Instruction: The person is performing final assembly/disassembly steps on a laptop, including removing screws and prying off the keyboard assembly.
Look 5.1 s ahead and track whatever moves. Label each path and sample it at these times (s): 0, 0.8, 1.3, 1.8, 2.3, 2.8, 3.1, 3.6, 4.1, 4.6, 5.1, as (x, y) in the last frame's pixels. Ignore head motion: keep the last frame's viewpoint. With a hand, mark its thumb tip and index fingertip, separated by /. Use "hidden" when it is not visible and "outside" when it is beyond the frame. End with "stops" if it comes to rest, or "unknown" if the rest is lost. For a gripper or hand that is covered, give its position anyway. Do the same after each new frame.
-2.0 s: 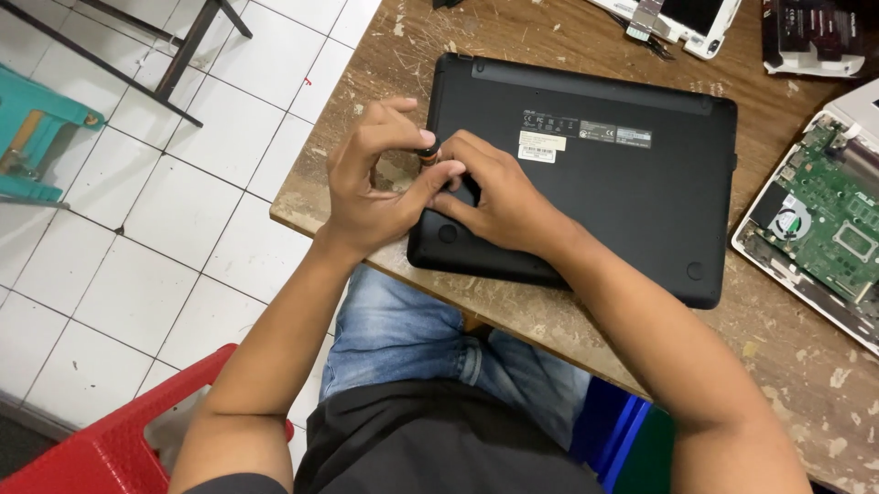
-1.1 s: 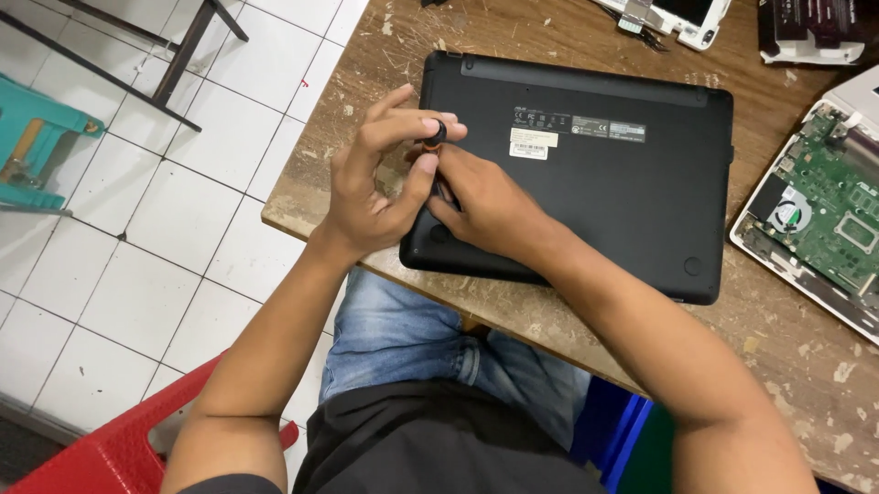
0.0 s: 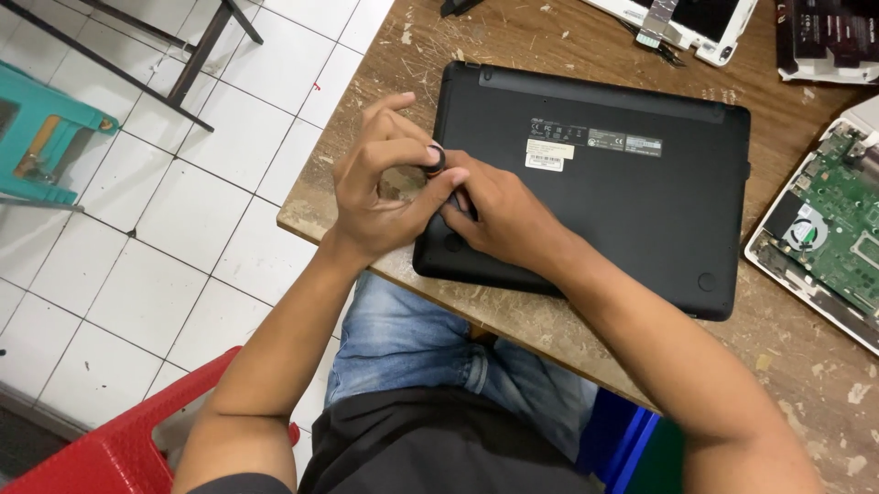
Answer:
black and silver ASUS laptop: (586, 188) (586, 188) (586, 188) (586, 188) (586, 188) (586, 188) (586, 188) (586, 188) (586, 188) (580, 185) (608, 182)
orange and black screwdriver: (437, 167) (425, 173) (400, 171) (384, 171) (379, 170) (384, 169) (435, 189) (725, 281) (792, 354) (805, 369) (805, 369)
left hand: (464, 171)/(432, 161) (428, 162)/(415, 148) (409, 152)/(362, 149) (391, 151)/(337, 149) (381, 153)/(325, 152) (378, 151)/(320, 159) (448, 187)/(392, 196) (500, 215)/(489, 210) (498, 199)/(486, 181) (490, 202)/(468, 141) (486, 201)/(465, 138)
right hand: (444, 201)/(432, 177) (445, 204)/(431, 161) (441, 205)/(424, 158) (439, 203)/(422, 159) (443, 189)/(436, 153) (452, 176)/(453, 150) (467, 202)/(461, 173) (772, 305)/(771, 286) (809, 353)/(839, 359) (717, 287)/(761, 275) (756, 276)/(763, 267)

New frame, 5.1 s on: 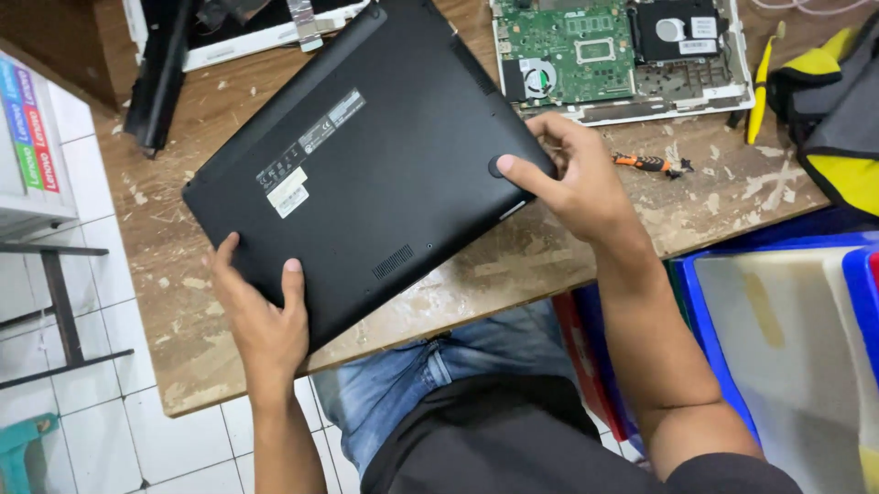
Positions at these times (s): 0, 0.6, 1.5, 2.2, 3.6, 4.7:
black and silver ASUS laptop: (368, 172) (297, 155) (142, 289) (295, 215) (339, 174) (332, 172)
left hand: (294, 264)/(233, 237) (270, 252)/(244, 208) (90, 391)/(137, 325) (124, 264)/(179, 244) (185, 178)/(195, 236) (290, 303)/(186, 240)
right hand: (501, 157)/(508, 142) (206, 237)/(247, 164) outside (324, 324)/(304, 249) (452, 198)/(477, 176) (462, 250)/(488, 174)

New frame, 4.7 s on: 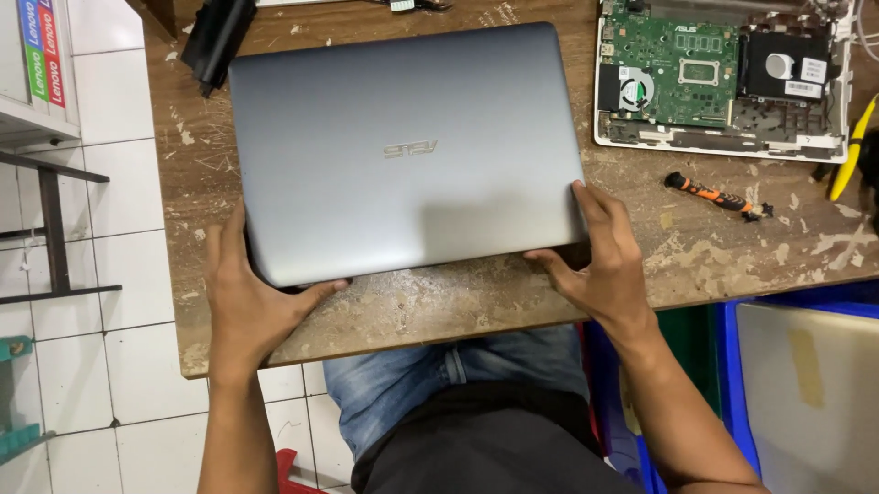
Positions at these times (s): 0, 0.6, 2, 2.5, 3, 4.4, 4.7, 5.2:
black and silver ASUS laptop: (407, 151) (409, 149) (397, 120) (388, 115) (395, 114) (401, 106) (401, 111) (400, 115)
left hand: (342, 283)/(244, 196) (319, 270)/(255, 225) (322, 268)/(243, 209) (327, 275)/(241, 215) (322, 265)/(237, 210) (255, 64)/(234, 83) (251, 65)/(232, 87) (251, 68)/(227, 95)
right hand: (527, 258)/(579, 185) (547, 247)/(598, 171) unknown

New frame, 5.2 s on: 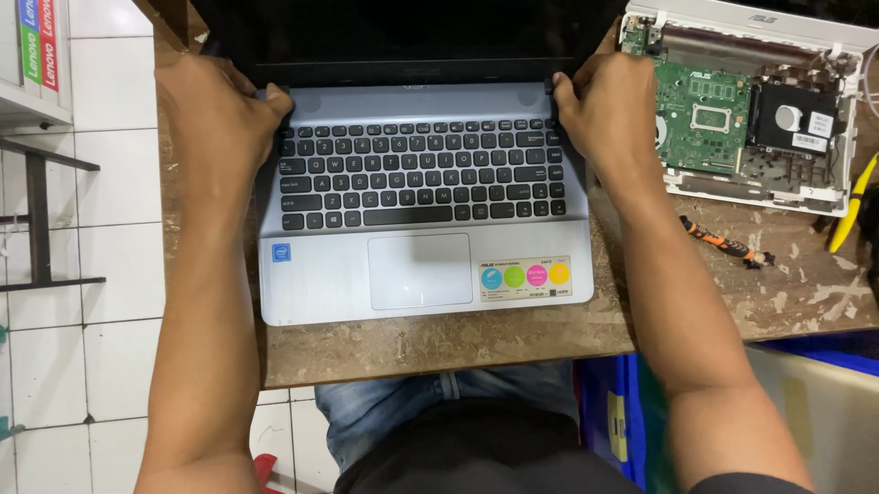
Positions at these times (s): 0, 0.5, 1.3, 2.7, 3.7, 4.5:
left hand: (274, 90)/(247, 118) (279, 97)/(240, 125) (323, 94)/(290, 100) (568, 160)/(567, 82) (538, 106)/(561, 87) (512, 100)/(508, 79)
right hand: (558, 75)/(570, 91) (559, 76)/(582, 105) (541, 84)/(582, 98) (551, 81)/(585, 100) (568, 80)/(583, 99) (554, 82)/(582, 95)

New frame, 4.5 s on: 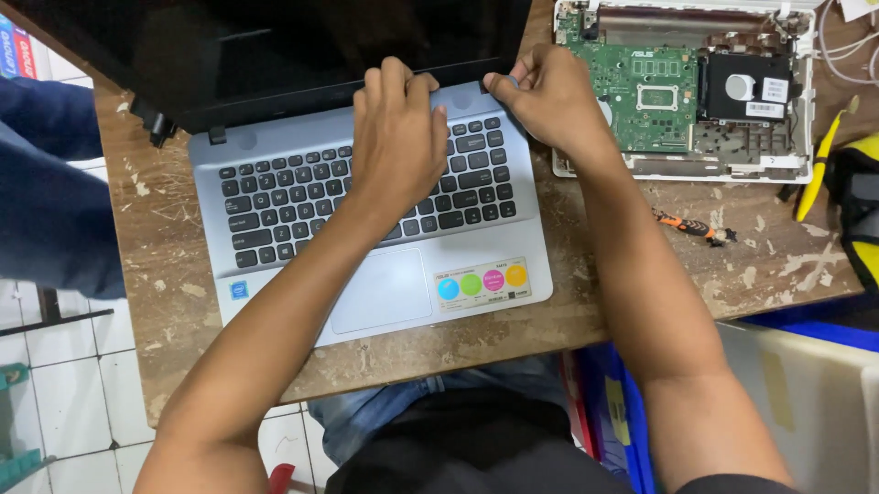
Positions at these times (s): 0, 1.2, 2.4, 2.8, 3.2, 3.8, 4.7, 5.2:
black and silver ASUS laptop: (357, 162) (359, 163) (359, 168) (361, 173) (358, 178) (355, 178) (358, 171) (370, 149)
left hand: (439, 108)/(432, 87) (427, 108)/(431, 102) (513, 131)/(520, 126) (525, 133)/(524, 135) (557, 164)/(537, 168) (560, 160)/(532, 167) (554, 175)/(545, 169) (529, 156)/(525, 155)
right hand: (488, 80)/(517, 90) (477, 80)/(489, 96) (526, 150)/(527, 151) (524, 198)/(534, 195) (538, 182)/(542, 201) (534, 186)/(544, 216) (561, 99)/(547, 98) (423, 116)/(442, 107)

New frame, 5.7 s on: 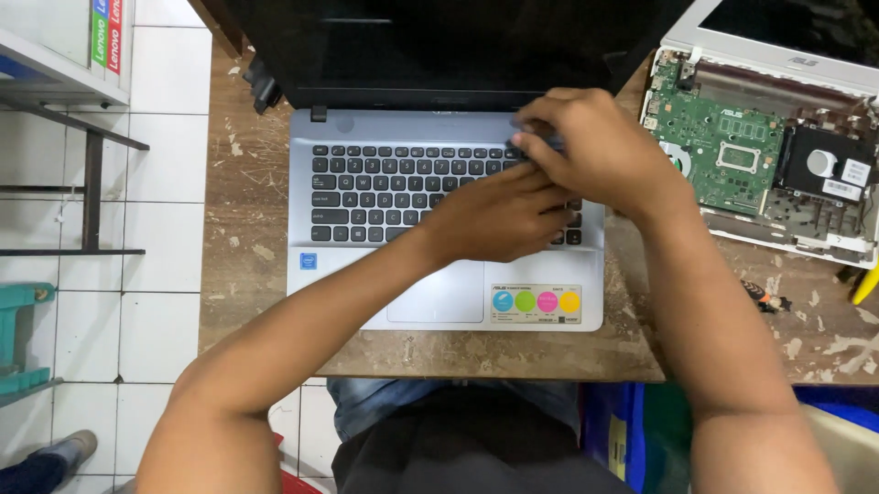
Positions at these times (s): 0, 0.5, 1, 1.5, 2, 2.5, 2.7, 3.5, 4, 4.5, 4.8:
black and silver ASUS laptop: (445, 158) (442, 166) (436, 193) (434, 194) (440, 193) (436, 189) (436, 189) (437, 196) (439, 193) (431, 192) (428, 193)
left hand: (555, 221)/(552, 212) (257, 62)/(268, 101) (233, 107)/(262, 144) (236, 85)/(255, 134) (291, 118)/(291, 107) (446, 189)/(448, 143) (460, 169)/(456, 148) (441, 148)/(446, 157) (381, 143)/(365, 155) (352, 143)/(338, 161) (307, 154)/(302, 169)
right hand: (517, 135)/(521, 125) (627, 72)/(617, 105) (610, 85)/(585, 102) (603, 73)/(599, 118) (551, 138)/(581, 123) (558, 132)/(577, 123) (559, 131)/(570, 129) (464, 140)/(475, 152) (460, 143)/(464, 143) (464, 141)/(468, 144) (458, 145)/(465, 143)

